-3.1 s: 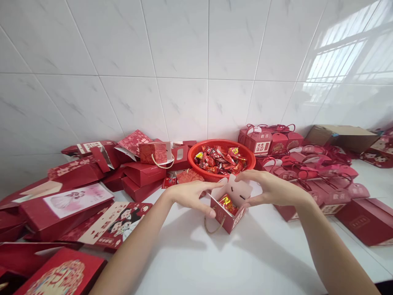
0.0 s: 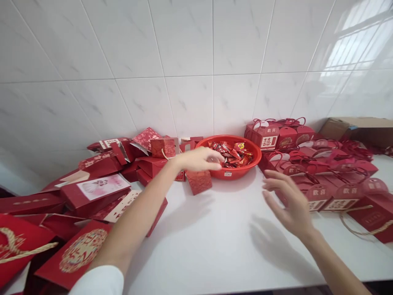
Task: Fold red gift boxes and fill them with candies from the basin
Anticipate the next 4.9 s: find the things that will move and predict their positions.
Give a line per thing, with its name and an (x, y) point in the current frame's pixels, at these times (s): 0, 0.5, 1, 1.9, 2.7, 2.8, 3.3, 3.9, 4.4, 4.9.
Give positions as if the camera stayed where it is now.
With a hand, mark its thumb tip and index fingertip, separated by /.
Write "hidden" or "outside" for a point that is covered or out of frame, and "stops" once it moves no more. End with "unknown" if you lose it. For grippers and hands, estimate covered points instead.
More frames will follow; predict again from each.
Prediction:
gift box with cartoon wedding couple: (130, 208) (130, 208) (176, 209) (243, 210) (230, 199) (231, 199) (232, 207) stops
right hand: (267, 190)/(265, 186) (240, 199)/(236, 198) (236, 203)/(232, 203) (239, 191)/(237, 195) (235, 196)/(237, 189) (234, 197)/(235, 189) (249, 159)/(248, 158) (231, 145)/(231, 146) (233, 144)/(232, 146) (236, 140)/(233, 145)

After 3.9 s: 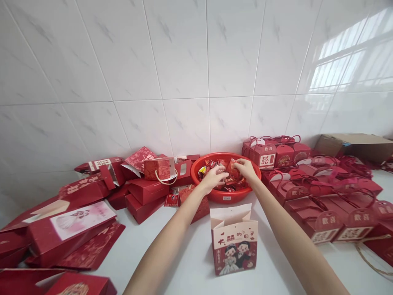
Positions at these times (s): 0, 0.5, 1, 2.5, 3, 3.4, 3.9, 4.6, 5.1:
large red snack packet: (232, 170) (229, 170) (231, 173) (238, 166) (239, 165) (244, 163) (244, 163) (239, 167) (241, 166)
small bunch of wrapped candies: hidden hidden hidden (224, 165) (225, 168) (216, 167) (217, 164) (223, 171) (229, 180)
left hand: (232, 174)/(230, 171) (226, 162)/(225, 165) (230, 161)/(228, 162) (228, 164)/(230, 165) (235, 173)/(231, 164) (221, 170)/(223, 169) (222, 165)/(222, 159) (235, 173)/(234, 170) (237, 192)/(238, 192)
right hand: (230, 165)/(230, 165) (232, 165)/(231, 166) (235, 162)/(232, 166) (234, 163)/(236, 161) (230, 166)/(233, 163) (236, 163)/(240, 160) (235, 164)/(239, 160) (233, 171)/(234, 165) (237, 167)/(237, 164)

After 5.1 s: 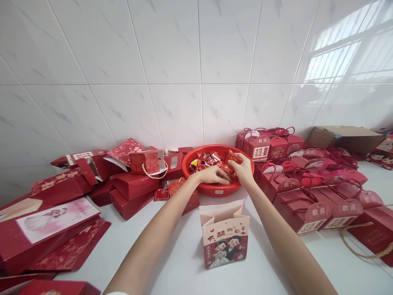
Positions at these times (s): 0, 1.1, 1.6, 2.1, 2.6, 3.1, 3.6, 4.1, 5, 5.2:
gift box with cartoon wedding couple: (225, 238) (225, 238) (225, 232) (225, 223) (226, 215) (224, 217) (224, 211) (222, 209) (260, 211) outside
large red snack packet: (234, 159) (240, 152) (240, 155) (232, 171) (220, 186) (220, 197) hidden hidden hidden hidden
small bunch of wrapped candies: (221, 174) hidden (229, 206) hidden hidden hidden hidden hidden hidden hidden
left hand: (229, 185)/(230, 185) (229, 208)/(240, 203) (222, 202)/(231, 203) unknown
right hand: (229, 160)/(230, 157) (235, 150)/(239, 144) (234, 152)/(238, 147) (230, 173)/(228, 164) (224, 188)/(222, 184) (226, 197)/(217, 194) (233, 187)/(227, 177) (228, 188)/(230, 192) (289, 201)/(288, 207) outside

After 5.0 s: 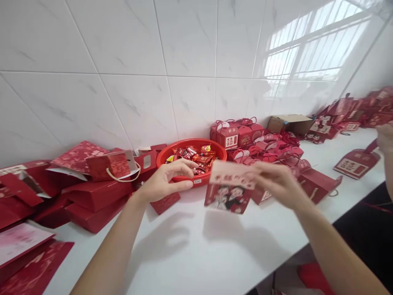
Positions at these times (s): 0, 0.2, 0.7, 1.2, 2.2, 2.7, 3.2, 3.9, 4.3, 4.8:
gift box with cartoon wedding couple: (229, 188) (314, 128) (311, 146) (309, 156) stops
red gift box with round gold emblem: outside outside outside outside outside outside (169, 243) (193, 215) (199, 224) (201, 227)
left hand: (194, 184)/(191, 183) (187, 175)/(187, 175) (180, 172)/(181, 172) (163, 162)/(163, 160) (38, 266)/(53, 236) outside/(93, 276) (146, 279)/(172, 204) (186, 233)/(191, 194) (197, 199)/(192, 208) (194, 197)/(197, 200)
right hand: (248, 175)/(250, 181) (335, 131)/(339, 134) unknown

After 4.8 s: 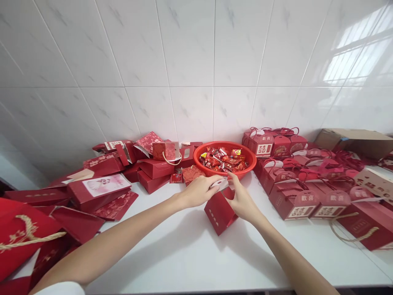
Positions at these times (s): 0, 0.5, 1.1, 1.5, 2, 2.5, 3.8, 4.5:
red gift box with round gold emblem: (221, 211) (212, 208) (216, 204) (217, 200) (217, 196) stops
left hand: (219, 186)/(221, 190) (214, 187)/(215, 188) (206, 208)/(222, 180) (209, 208)/(222, 184) (209, 198)/(216, 176) (207, 156)/(209, 153) (218, 153)/(221, 154) (221, 160)/(220, 161)
right hand: (219, 196)/(225, 174) (235, 193)/(228, 192) (228, 185)/(229, 190) (229, 191)/(230, 186) (231, 204)/(231, 183) (223, 156)/(223, 159) (222, 155)/(224, 156) (220, 162)/(220, 163)

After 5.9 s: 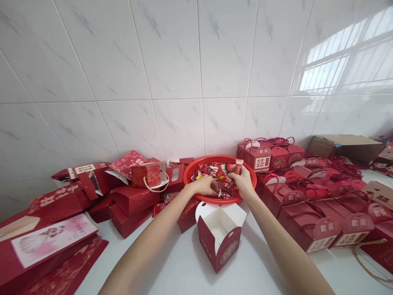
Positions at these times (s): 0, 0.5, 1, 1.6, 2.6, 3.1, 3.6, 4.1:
red gift box with round gold emblem: (220, 235) (220, 235) (220, 235) (220, 235) (219, 238) (217, 243) (212, 250) (215, 251)
handful of red and gold wrapped candies: (232, 169) (231, 165) (221, 187) (208, 197) (218, 236) (218, 236) hidden hidden
left hand: (213, 191)/(218, 190) (216, 183)/(218, 181) (213, 203)/(210, 190) (206, 196)/(207, 189) (205, 223)/(204, 219) (209, 230)/(208, 211) (209, 235)/(211, 212) (214, 247)/(205, 243)
right hand: (228, 173)/(233, 168) (230, 167)/(233, 164) (217, 192)/(219, 192) (208, 197)/(213, 194) (236, 213)/(238, 206) (234, 235)/(230, 216) (218, 262)/(215, 248) (222, 247)/(227, 230)

